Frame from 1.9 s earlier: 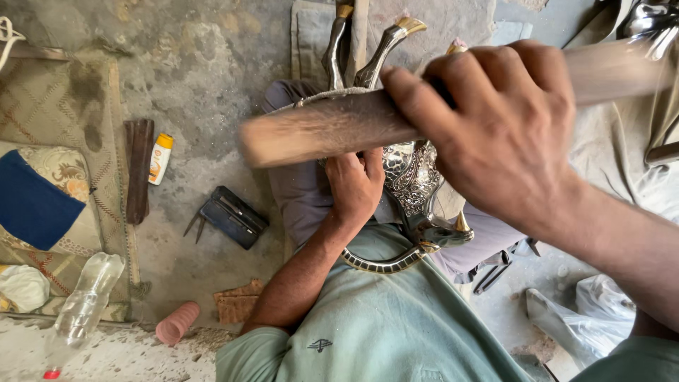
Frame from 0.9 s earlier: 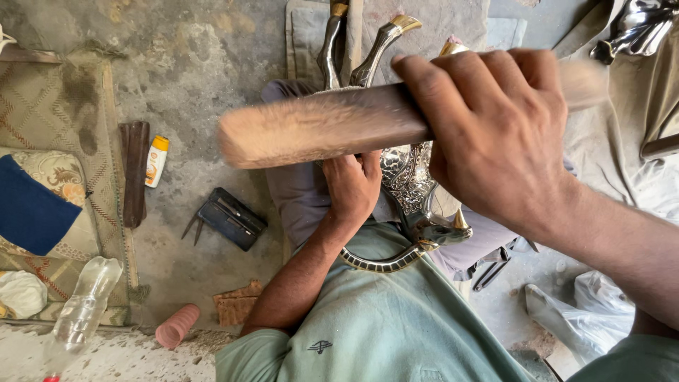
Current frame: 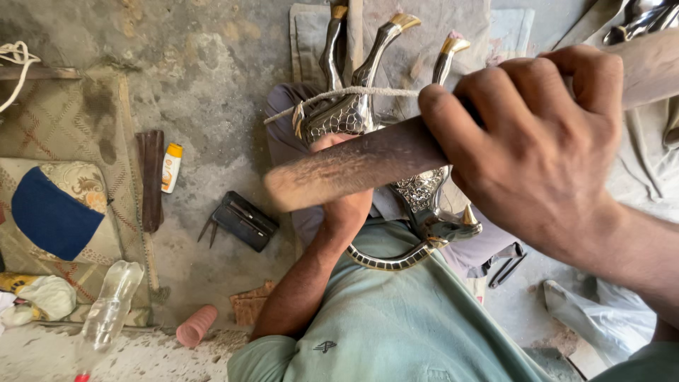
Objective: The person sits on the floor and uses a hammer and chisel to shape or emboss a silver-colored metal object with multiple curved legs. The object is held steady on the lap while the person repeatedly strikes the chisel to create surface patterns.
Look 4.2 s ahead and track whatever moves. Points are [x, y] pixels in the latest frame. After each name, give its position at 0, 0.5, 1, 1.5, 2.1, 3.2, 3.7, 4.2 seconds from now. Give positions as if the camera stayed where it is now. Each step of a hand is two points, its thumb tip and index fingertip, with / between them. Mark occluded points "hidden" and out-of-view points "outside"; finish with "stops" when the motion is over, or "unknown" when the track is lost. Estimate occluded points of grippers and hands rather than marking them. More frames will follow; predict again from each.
flat wooden mallet stick: [477, 122] [441, 120] [406, 133] [447, 113] [408, 145] [550, 172] [525, 188] [573, 172]
small metal chisel: hidden hidden hidden hidden hidden [263, 182] [318, 168] [426, 109]
left hand: [368, 160]/[351, 157] [370, 154]/[369, 155] [367, 157]/[369, 153] [373, 156]/[369, 148] [383, 157]/[364, 148] [278, 177]/[259, 172] [329, 170]/[321, 155] [428, 130]/[442, 83]
right hand: [442, 109]/[454, 91] [414, 101]/[401, 84] [399, 120]/[412, 105] [402, 107]/[421, 95] [404, 137]/[449, 129] [517, 190]/[538, 192] [494, 201]/[512, 200] [524, 196]/[532, 186]

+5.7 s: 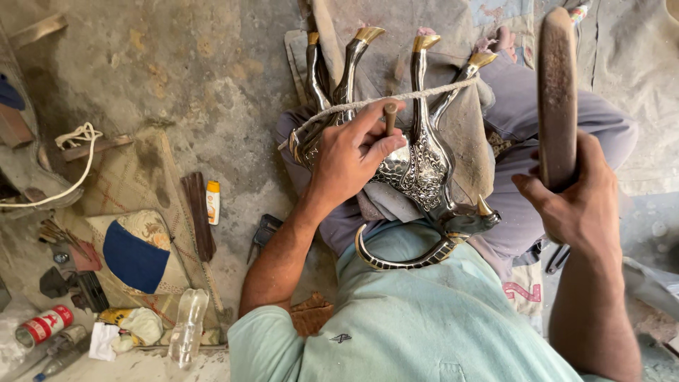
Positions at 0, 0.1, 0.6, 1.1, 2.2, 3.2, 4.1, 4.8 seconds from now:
flat wooden mallet stick: [558, 119] [545, 117] [558, 111] [574, 100] [562, 107] [544, 152] [569, 111] [550, 141]
small metal chisel: [390, 121] [401, 118] [419, 121] [414, 119] [416, 124] [410, 143] [406, 146] [414, 147]
left hand: [403, 140]/[400, 100] [413, 140]/[406, 97] [424, 145]/[428, 102] [419, 141]/[420, 102] [422, 145]/[423, 108] [418, 157]/[415, 128] [415, 160]/[414, 131] [420, 163]/[422, 128]
right hand: [520, 177]/[554, 138] [526, 176]/[559, 124] [549, 157]/[576, 92] [562, 140]/[583, 88] [563, 140]/[571, 91] [546, 156]/[531, 126] [548, 153]/[567, 116] [559, 163]/[555, 119]

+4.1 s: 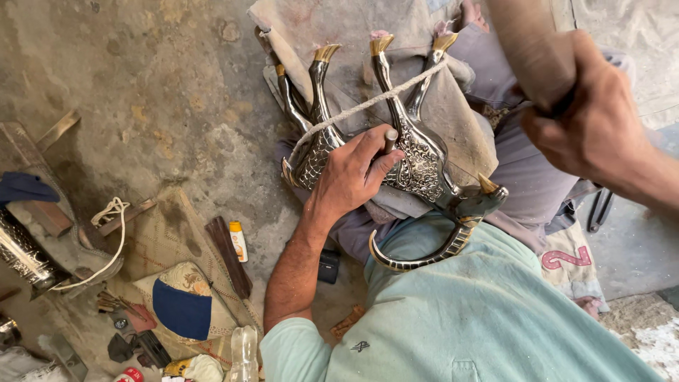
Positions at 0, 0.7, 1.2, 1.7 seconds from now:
flat wooden mallet stick: [541, 64] [532, 99] [535, 89] [521, 98]
small metal chisel: [389, 144] [397, 143] [402, 138] hidden
right hand: [532, 113]/[542, 70] [550, 118]/[528, 77] [536, 107]/[535, 65] [560, 103]/[535, 76]

